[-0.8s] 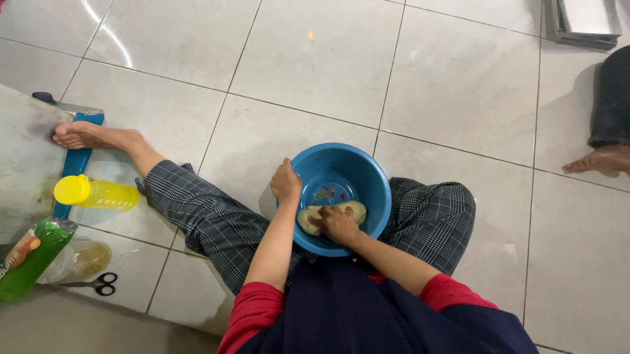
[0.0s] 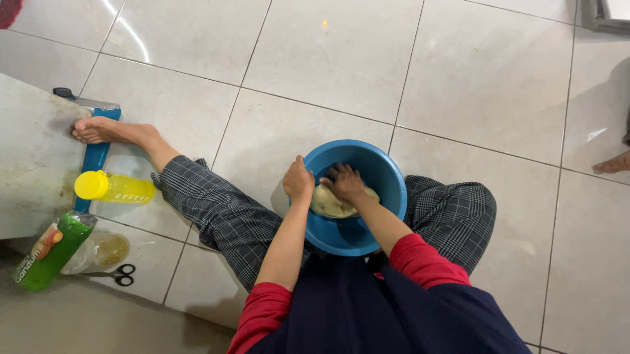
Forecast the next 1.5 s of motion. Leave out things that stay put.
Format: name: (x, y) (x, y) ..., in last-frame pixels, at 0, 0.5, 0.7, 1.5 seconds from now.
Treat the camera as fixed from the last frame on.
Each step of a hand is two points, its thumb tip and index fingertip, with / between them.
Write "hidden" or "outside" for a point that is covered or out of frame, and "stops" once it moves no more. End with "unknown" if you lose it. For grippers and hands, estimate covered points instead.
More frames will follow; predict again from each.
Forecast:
pale yellow dough: (342, 201) (345, 215) stops
right hand: (321, 178)/(328, 176) (324, 233)/(325, 221) (324, 235)/(327, 225) (317, 227)/(320, 200)

